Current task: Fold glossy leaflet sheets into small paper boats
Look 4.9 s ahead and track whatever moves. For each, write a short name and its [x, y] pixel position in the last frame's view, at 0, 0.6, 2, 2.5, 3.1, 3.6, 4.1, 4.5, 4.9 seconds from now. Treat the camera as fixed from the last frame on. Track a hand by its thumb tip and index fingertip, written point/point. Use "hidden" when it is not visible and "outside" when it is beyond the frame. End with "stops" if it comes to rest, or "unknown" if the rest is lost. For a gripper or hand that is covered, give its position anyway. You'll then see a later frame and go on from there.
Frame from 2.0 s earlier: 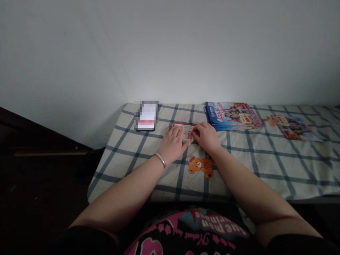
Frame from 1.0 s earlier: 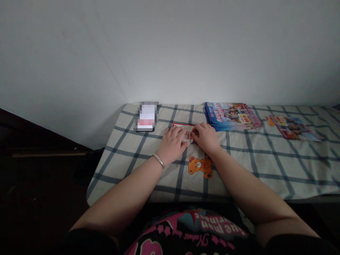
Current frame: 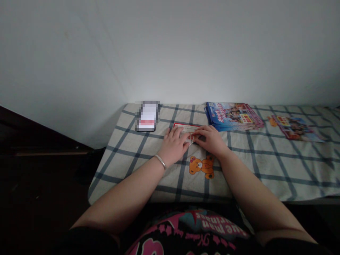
left hand: [188, 143]/[188, 135] [188, 143]/[189, 136] [187, 144]/[189, 135] [185, 144]/[189, 136] [183, 142]/[188, 136] [181, 142]/[186, 135] [186, 145]/[182, 133] [185, 144]/[186, 138] [181, 141]/[184, 134]
right hand: [194, 139]/[193, 135] [193, 138]/[192, 134] [207, 137]/[205, 135] [195, 145]/[193, 145] [191, 150]/[188, 150] [201, 136]/[201, 137] [198, 137]/[200, 136] [196, 139]/[194, 133] [198, 138]/[195, 130]

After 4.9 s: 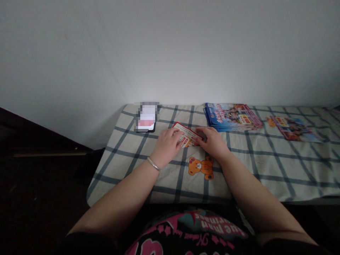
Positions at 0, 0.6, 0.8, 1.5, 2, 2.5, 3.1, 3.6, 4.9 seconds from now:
left hand: [180, 142]/[183, 134] [181, 142]/[185, 139] [183, 146]/[185, 138] [185, 147]/[182, 137] [179, 145]/[186, 138] [175, 140]/[184, 137] [183, 148]/[188, 138] [184, 146]/[184, 140] [182, 147]/[182, 141]
right hand: [197, 138]/[195, 130] [198, 139]/[194, 134] [198, 137]/[195, 133] [197, 138]/[194, 133] [200, 137]/[195, 130] [196, 142]/[193, 132] [191, 149]/[187, 142] [191, 144]/[191, 146] [190, 151]/[187, 142]

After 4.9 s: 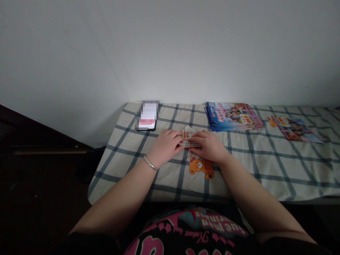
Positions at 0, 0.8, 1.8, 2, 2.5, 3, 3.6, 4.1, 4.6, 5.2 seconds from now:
left hand: [183, 146]/[183, 140] [178, 138]/[179, 138] [178, 136]/[180, 134] [180, 139]/[183, 136] [186, 144]/[190, 140] [189, 149]/[193, 140] [188, 153]/[191, 141] [189, 153]/[189, 141] [183, 146]/[182, 143] [178, 142]/[175, 145]
right hand: [190, 150]/[188, 141] [191, 139]/[190, 139] [192, 135]/[193, 135] [192, 134]/[192, 135] [195, 133]/[194, 133] [195, 132]/[194, 133] [196, 139]/[194, 140] [194, 142]/[191, 141] [199, 142]/[194, 139] [210, 140]/[207, 139]

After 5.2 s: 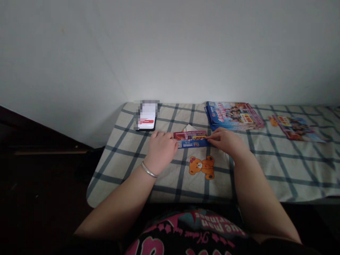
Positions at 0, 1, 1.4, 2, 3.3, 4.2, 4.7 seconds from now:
partly folded glossy leaflet: [190, 138] [190, 136] [190, 136] [190, 136] [188, 145] [190, 138] [188, 134]
left hand: [177, 142]/[175, 145] [175, 140]/[174, 140] [185, 147]/[188, 139] [181, 141]/[179, 143] [183, 145]/[182, 127] [176, 135]/[182, 122] [187, 144]/[190, 138]
right hand: [210, 140]/[207, 139] [193, 142]/[188, 139] [195, 141]/[191, 139] [202, 136]/[202, 138] [195, 144]/[193, 142] [201, 136]/[200, 136] [198, 138]/[197, 139]

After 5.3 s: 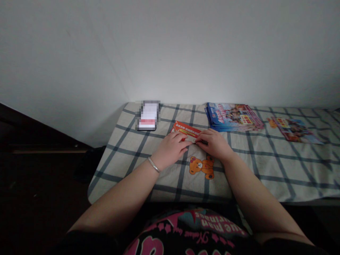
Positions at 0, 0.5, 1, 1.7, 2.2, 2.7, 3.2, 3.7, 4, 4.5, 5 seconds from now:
left hand: [187, 149]/[191, 144] [189, 155]/[193, 146] [190, 154]/[194, 143] [191, 154]/[194, 142] [193, 153]/[196, 141] [192, 151]/[195, 141] [192, 151]/[196, 142] [194, 151]/[197, 141] [193, 151]/[195, 142] [186, 150]/[188, 147] [183, 148]/[190, 141]
right hand: [196, 143]/[196, 143] [197, 141]/[197, 140] [195, 138]/[195, 139] [197, 136]/[198, 135] [198, 138]/[197, 128] [198, 137]/[201, 119] [203, 137]/[202, 117] [199, 137]/[198, 121] [202, 136]/[198, 122] [203, 136]/[197, 123] [200, 137]/[196, 140]

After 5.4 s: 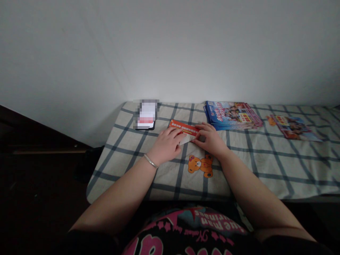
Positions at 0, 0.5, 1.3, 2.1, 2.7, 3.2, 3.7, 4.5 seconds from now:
partly folded glossy leaflet: [185, 132] [185, 132] [186, 136] [188, 136] [187, 148] [192, 142] [191, 137] [190, 138]
left hand: [178, 145]/[186, 136] [180, 136]/[182, 135] [176, 137]/[179, 134] [179, 140]/[183, 140] [179, 138]/[186, 139] [184, 143]/[186, 140] [185, 146]/[187, 140] [187, 146]/[187, 137]
right hand: [193, 141]/[196, 141] [194, 140]/[193, 136] [195, 139]/[195, 139] [197, 134]/[195, 134] [194, 137]/[191, 128] [203, 130]/[205, 134] [202, 132]/[201, 132] [190, 146]/[187, 137]

